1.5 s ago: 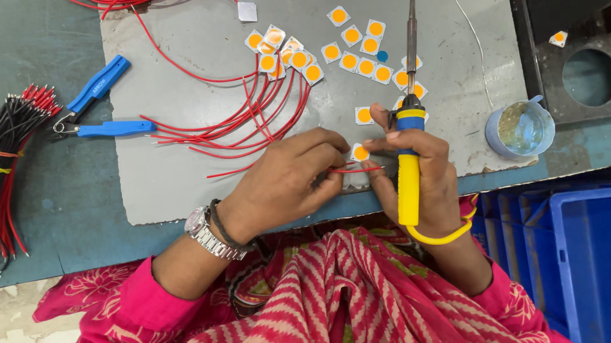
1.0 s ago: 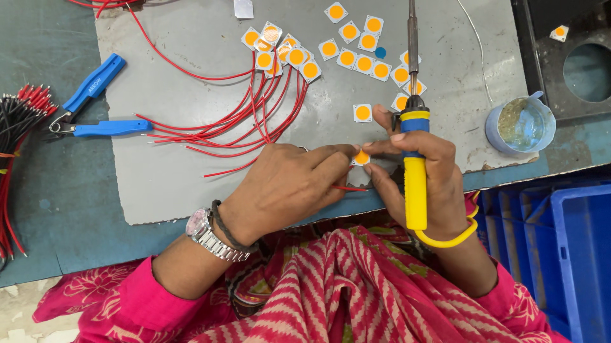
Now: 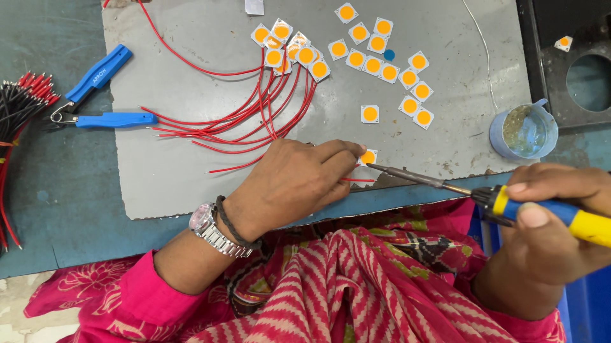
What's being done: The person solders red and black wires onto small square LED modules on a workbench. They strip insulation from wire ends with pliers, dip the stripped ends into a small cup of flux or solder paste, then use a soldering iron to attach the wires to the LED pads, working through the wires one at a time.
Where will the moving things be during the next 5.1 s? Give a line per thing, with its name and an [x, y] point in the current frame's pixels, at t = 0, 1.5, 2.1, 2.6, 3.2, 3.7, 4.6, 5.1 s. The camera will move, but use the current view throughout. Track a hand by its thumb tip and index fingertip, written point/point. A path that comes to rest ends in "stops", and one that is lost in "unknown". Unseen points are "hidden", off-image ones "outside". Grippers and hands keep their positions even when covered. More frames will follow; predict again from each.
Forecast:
yellow and blue soldering iron: [520, 208] [505, 205] [519, 213] [549, 120] [421, 102] [406, 109] [449, 145] [512, 188]
square LED module: [368, 157] [368, 157] [368, 158] [368, 157] [315, 71] [320, 59] stops
square LED module: [369, 113] [369, 113] [369, 113] [369, 113] [369, 113] [360, 141] stops
single red wire: [353, 180] [357, 181] [358, 181] [357, 177] [318, 109] [330, 148] hidden hidden
left hand: [345, 181]/[347, 162] [346, 186]/[344, 170] [346, 186]/[343, 169] [346, 181]/[346, 164] [316, 116]/[315, 104] [333, 153]/[331, 145] [337, 162]/[350, 142] [338, 161]/[340, 150]
right hand: [531, 209]/[532, 192] [490, 197]/[495, 188] [505, 210]/[511, 194] [563, 162]/[562, 121] [376, 133]/[401, 100] [363, 150]/[386, 114] [428, 161]/[445, 132] [510, 195]/[516, 172]

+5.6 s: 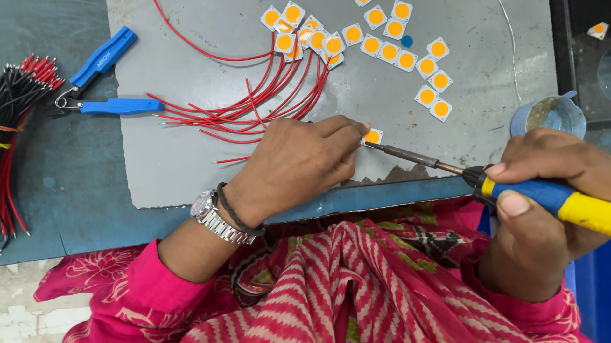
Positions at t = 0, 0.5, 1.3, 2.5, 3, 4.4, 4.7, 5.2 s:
yellow and blue soldering iron: [516, 189] [504, 190] [508, 187] [504, 184] [509, 185] [546, 132] [541, 129] [530, 134]
square LED module: [372, 137] [372, 138] [372, 137] [373, 137] [373, 136] [338, 46] hidden hidden
bunch of LED modules with red wires: [271, 91] [271, 91] [271, 91] [271, 91] [271, 91] [276, 81] [273, 80] [247, 24]
left hand: [350, 154]/[357, 135] [349, 156]/[358, 133] [348, 156]/[355, 139] [346, 155]/[355, 138] [348, 156]/[355, 137] [301, 70]/[251, 41] [264, 115]/[246, 110] [249, 56]/[239, 63]
right hand: [506, 198]/[509, 179] [485, 199]/[486, 173] [479, 190]/[486, 167] [474, 187]/[481, 162] [485, 189]/[491, 163] [554, 146]/[537, 106] [542, 141]/[519, 106] [533, 145]/[515, 112]

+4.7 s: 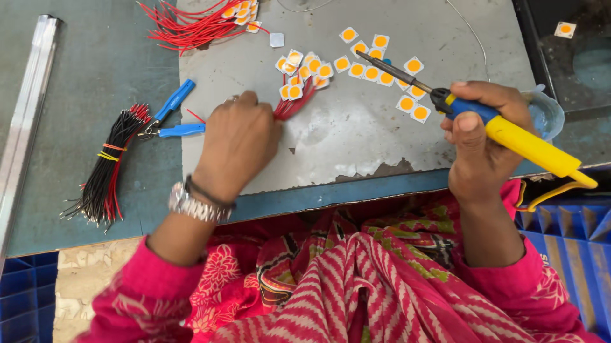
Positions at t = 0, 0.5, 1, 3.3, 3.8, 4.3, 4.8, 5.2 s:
yellow and blue soldering iron: [477, 114] [473, 120] [494, 116] hidden hidden hidden hidden hidden
bunch of LED modules with red wires: [286, 105] [266, 67] hidden [204, 20] stops
banded bundle of red and black wires: [111, 157] [111, 157] hidden [109, 149] [231, 211] [299, 203] [295, 206] [299, 211]
left hand: [276, 129]/[264, 126] [264, 88]/[259, 94] unknown
right hand: [469, 122]/[465, 99] [467, 126]/[466, 105] [485, 122]/[488, 98] outside outside [493, 167]/[491, 157] [281, 185]/[290, 161] [291, 186]/[297, 171]

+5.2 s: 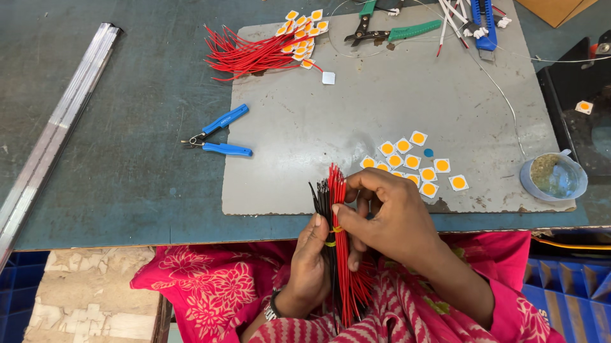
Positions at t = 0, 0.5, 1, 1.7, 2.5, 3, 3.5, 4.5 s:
banded bundle of red and black wires: [337, 236] [333, 236] [319, 238] [307, 244] [308, 246] [313, 251] [143, 203] [185, 179]
small bunch of red wires: hidden [350, 191] [338, 197] [328, 202] [329, 204] [346, 211] [493, 175] [362, 220]
left hand: [316, 216]/[350, 218] [341, 212]/[344, 206] [326, 213]/[330, 209] [314, 217]/[318, 215] [309, 218]/[319, 212] [323, 234]/[325, 222] [143, 205]/[136, 202] [357, 237]/[366, 226]
right hand: [340, 211]/[345, 198] [344, 198]/[345, 200] [336, 203]/[329, 203] [330, 208]/[318, 206] [328, 209]/[314, 211] [353, 209]/[340, 208] [543, 153]/[522, 150] [362, 224]/[363, 179]

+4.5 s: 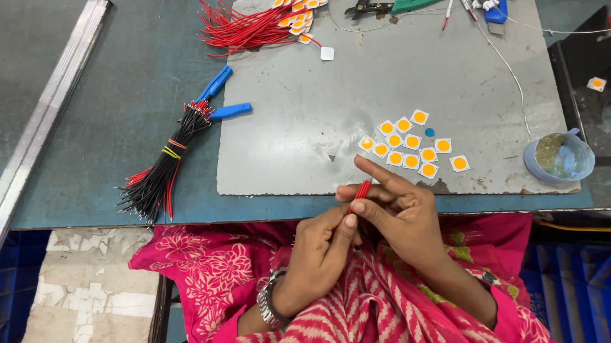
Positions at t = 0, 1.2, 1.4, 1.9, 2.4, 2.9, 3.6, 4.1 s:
small bunch of red wires: [358, 200] [280, 209] [267, 214] [273, 220] [324, 216] [343, 214] [337, 221] [334, 222]
blue-handled cutting pliers: [220, 99] [220, 99] [220, 99] [243, 90] [401, 226] [414, 234] [387, 248] [386, 250]
left hand: [353, 217]/[363, 206] [274, 218]/[290, 216] [260, 225]/[276, 221] [272, 225]/[283, 224] [332, 221]/[333, 227] [354, 217]/[359, 222] [350, 221]/[354, 227] [347, 222]/[344, 238]
right hand: [358, 204]/[361, 159] [258, 125]/[237, 85] [215, 133]/[181, 84] [248, 109]/[224, 66] [411, 237]/[392, 193] [408, 258]/[392, 222] [391, 277]/[364, 241] [390, 277]/[362, 241]

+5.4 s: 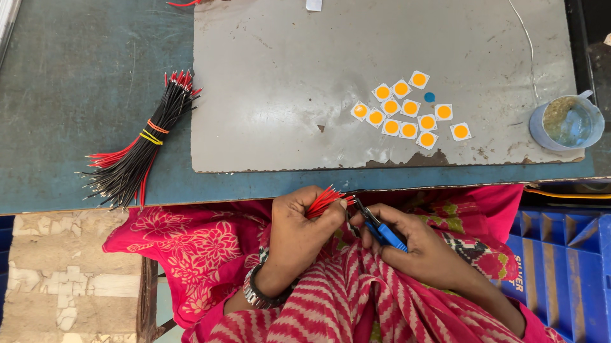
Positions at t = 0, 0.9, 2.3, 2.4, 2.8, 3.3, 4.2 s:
small bunch of red wires: [325, 201] [324, 207] [324, 209] [324, 209] [323, 210] [320, 215] [330, 211]
blue-handled cutting pliers: [378, 227] [379, 233] [377, 232] [377, 232] [377, 233] [371, 237] [383, 228]
left hand: [339, 203]/[337, 215] [338, 213]/[335, 222] [336, 217]/[333, 226] [336, 218]/[332, 227] [336, 218]/[331, 227] [332, 225]/[334, 231] [334, 215]/[337, 213]
right hand: [384, 254]/[356, 224] [382, 254]/[359, 235] [384, 258]/[354, 231] [384, 257]/[354, 230] [382, 257]/[354, 232] [376, 257]/[353, 240] [392, 255]/[363, 228]

